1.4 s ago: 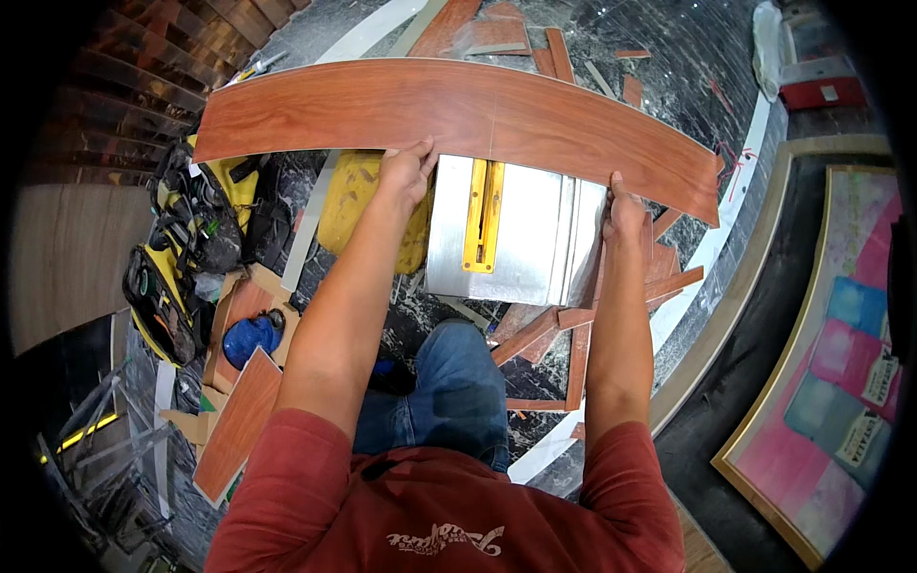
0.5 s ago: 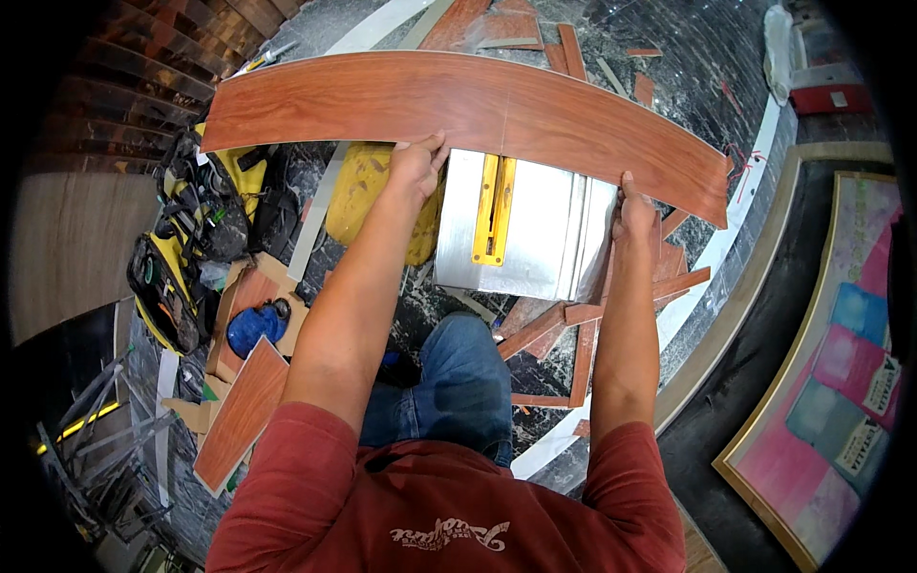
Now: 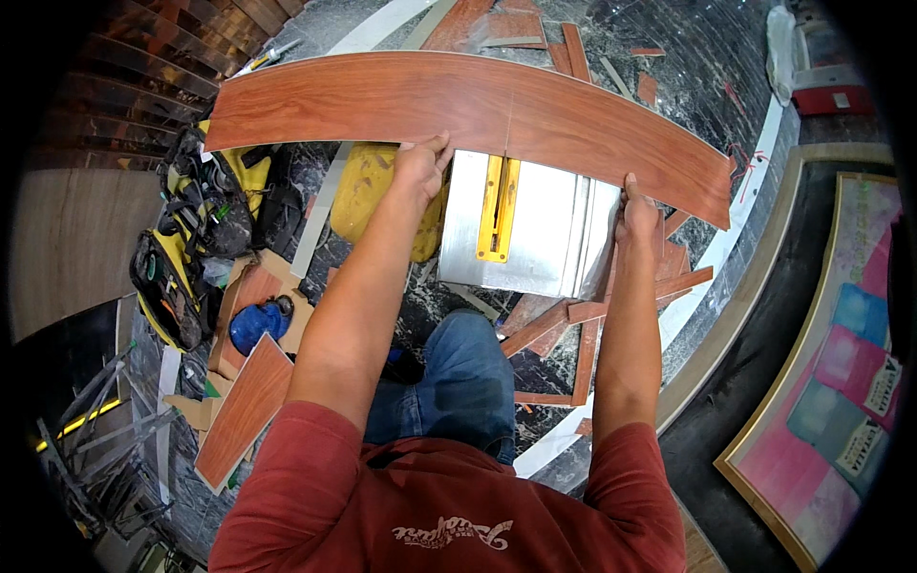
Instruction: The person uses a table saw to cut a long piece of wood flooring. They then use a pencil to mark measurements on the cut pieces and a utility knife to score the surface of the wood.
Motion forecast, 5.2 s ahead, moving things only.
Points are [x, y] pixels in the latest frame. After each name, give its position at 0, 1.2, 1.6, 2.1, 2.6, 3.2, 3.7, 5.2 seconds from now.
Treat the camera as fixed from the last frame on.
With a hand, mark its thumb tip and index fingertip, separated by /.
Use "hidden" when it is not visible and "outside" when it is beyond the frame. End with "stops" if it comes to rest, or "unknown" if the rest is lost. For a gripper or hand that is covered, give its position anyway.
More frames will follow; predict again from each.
longer wood-grain flooring plank piece: [358, 99] [355, 113] [354, 118] [351, 126] [351, 133] [349, 142] [347, 152] [342, 173]
shorter wood-grain plank piece with grey back: [625, 133] [626, 149] [625, 154] [626, 163] [626, 171] [629, 180] [627, 188] [624, 211]
left hand: [447, 132]/[436, 123] [443, 148]/[431, 137] [442, 154]/[429, 144] [438, 163]/[427, 150] [439, 171]/[426, 158] [438, 182]/[427, 170] [436, 191]/[424, 179] [434, 214]/[424, 203]
right hand: [630, 176]/[624, 180] [625, 189]/[622, 189] [625, 193]/[623, 195] [626, 199]/[621, 200] [623, 207]/[620, 212] [624, 216]/[619, 220] [622, 226]/[618, 234] [621, 244]/[617, 260]

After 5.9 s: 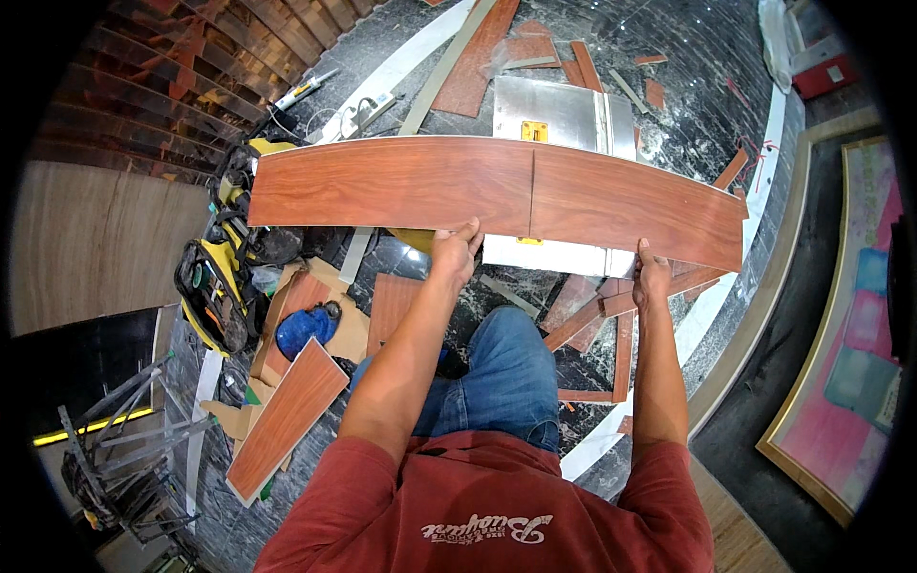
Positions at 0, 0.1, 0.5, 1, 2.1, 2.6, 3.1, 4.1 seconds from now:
longer wood-grain flooring plank piece: [393, 183] [393, 184] [392, 186] [392, 188] [392, 193] [386, 259] [248, 416] outside
shorter wood-grain plank piece with grey back: [642, 203] [642, 204] [641, 206] [641, 209] [639, 214] [640, 247] [652, 295] [218, 528]
left hand: [475, 219]/[465, 209] [475, 220]/[465, 210] [475, 223]/[465, 211] [475, 225]/[465, 215] [474, 229]/[467, 220] [456, 307]/[448, 291] [340, 453]/[328, 436] outside/[215, 551]
right hand: [643, 240]/[641, 249] [644, 241]/[641, 250] [643, 243]/[640, 251] [643, 246]/[641, 256] [645, 246]/[642, 261] [644, 281]/[641, 289] [677, 338]/[682, 313] [253, 545]/[246, 535]

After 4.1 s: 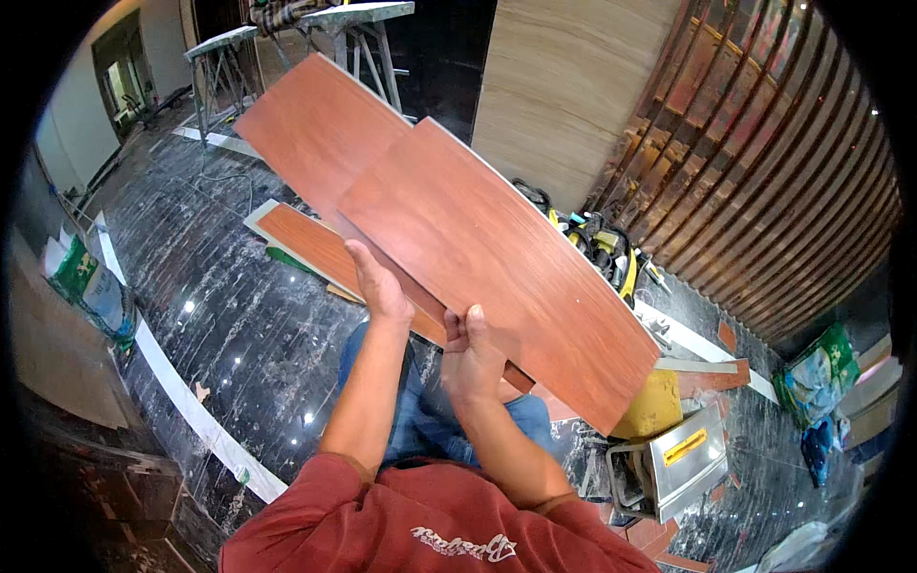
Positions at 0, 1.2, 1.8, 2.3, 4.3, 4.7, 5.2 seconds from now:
longer wood-grain flooring plank piece: [332, 150] [522, 203] [474, 165] [533, 243] [306, 217] [326, 245] [349, 284]
shorter wood-grain plank piece with grey back: [502, 265] [480, 237] [440, 213] [417, 267] [310, 280] [325, 283] [361, 295]
left hand: [347, 240]/[368, 214] [443, 138]/[438, 138] [349, 128]/[347, 113] [248, 178]/[266, 142] [296, 297]/[303, 296] [309, 312]/[318, 307] [339, 337]/[334, 330]
right hand: [479, 308]/[479, 298] [738, 451]/[734, 457] [760, 478]/[757, 476] [530, 379]/[515, 364] [307, 235]/[318, 228] [329, 263]/[331, 232] [352, 277]/[363, 254]

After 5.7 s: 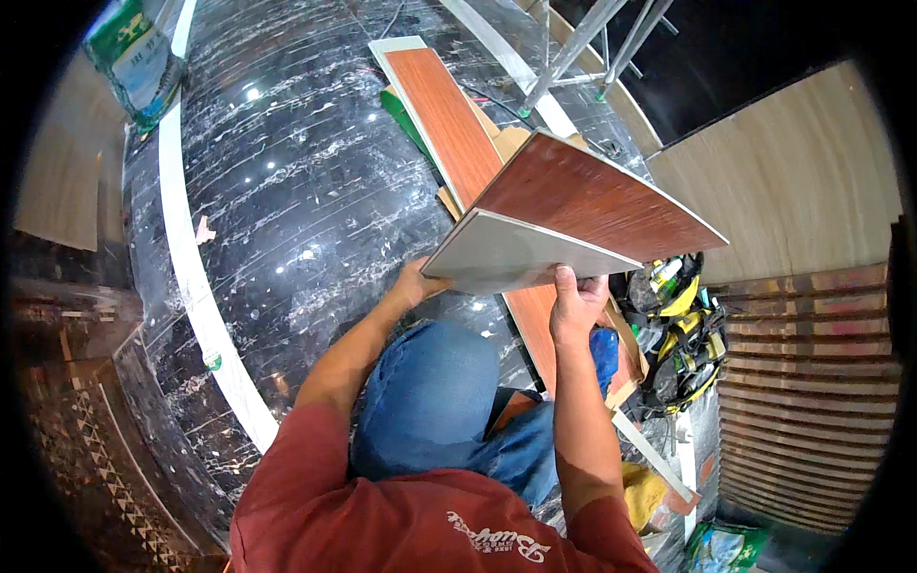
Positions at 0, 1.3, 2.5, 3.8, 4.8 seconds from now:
longer wood-grain flooring plank piece: [587, 205] [468, 44] [489, 20] [441, 102] [484, 165]
shorter wood-grain plank piece with grey back: [519, 255] [457, 209] [449, 201] [460, 223] [415, 231]
red pencil: hidden hidden hidden [496, 456] [576, 551]
left hand: [451, 286]/[448, 269] [425, 171]/[417, 151] [418, 139]/[401, 131] [440, 239]/[423, 221] [410, 202]/[403, 213]
right hand: [561, 268]/[578, 248] [552, 498]/[552, 499] [451, 546]/[462, 545] [507, 453]/[509, 449] [580, 544]/[573, 549]

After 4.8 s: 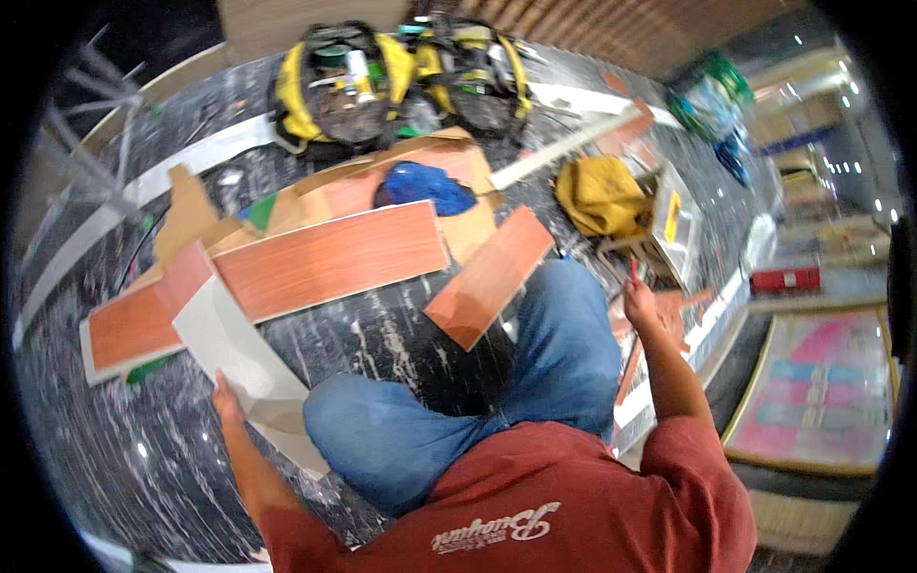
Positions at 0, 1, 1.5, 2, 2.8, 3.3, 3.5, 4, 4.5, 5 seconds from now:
shorter wood-grain plank piece with grey back: [246, 361] [319, 285] stops
red pencil: [633, 272] [553, 267] [609, 242] [616, 157] [718, 137] [694, 118] [674, 140] [699, 88] [579, 103] [579, 165]
blue utility knife: hidden [558, 266] [614, 233] [605, 154] [561, 162] [577, 178] [574, 175] [567, 184] [597, 160] [615, 176]
left hand: [216, 372]/[228, 375] [397, 300]/[370, 291] unknown
right hand: [626, 281]/[629, 285] [555, 280]/[564, 275] [603, 250]/[605, 243] [603, 160]/[598, 157] [554, 180]/[559, 172] [565, 191]/[568, 176] [561, 186]/[562, 181] [556, 197]/[561, 183] [591, 173]/[587, 162] [605, 186]/[610, 163]

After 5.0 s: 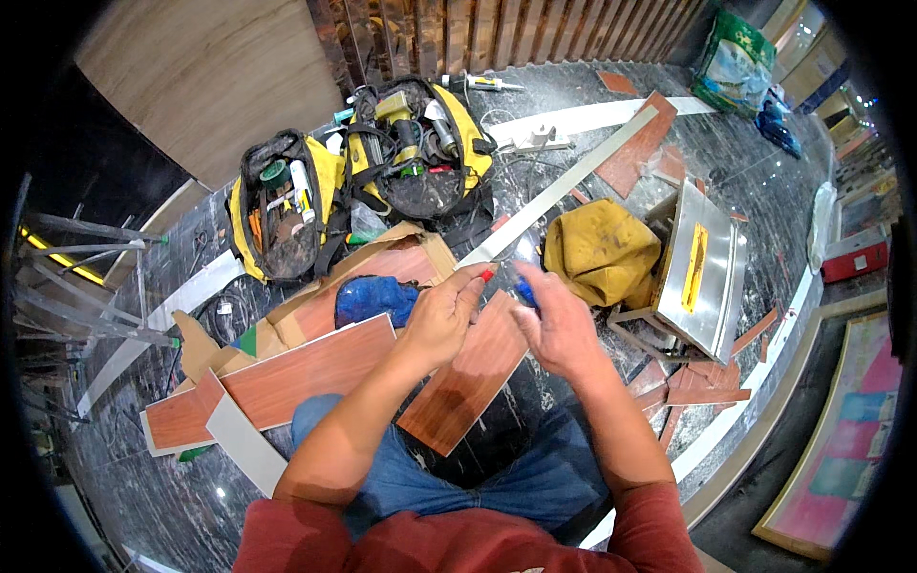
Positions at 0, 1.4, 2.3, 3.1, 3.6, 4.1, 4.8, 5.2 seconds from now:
blue utility knife: [524, 291] [492, 285] [484, 288] [488, 287] [480, 293] [544, 257] [490, 290] [482, 293]
left hand: [476, 284]/[483, 280] [479, 290]/[487, 279] [473, 289]/[477, 275] [473, 292]/[477, 270] [470, 294]/[482, 273] [466, 291]/[471, 283] [476, 291]/[470, 300] [462, 293]/[471, 291]
right hand: [515, 307]/[520, 268] [502, 305]/[503, 273] [494, 308]/[495, 277] [503, 300]/[506, 267] [488, 314]/[489, 281] [529, 285]/[536, 255] [497, 310]/[501, 276] [493, 309]/[495, 278]

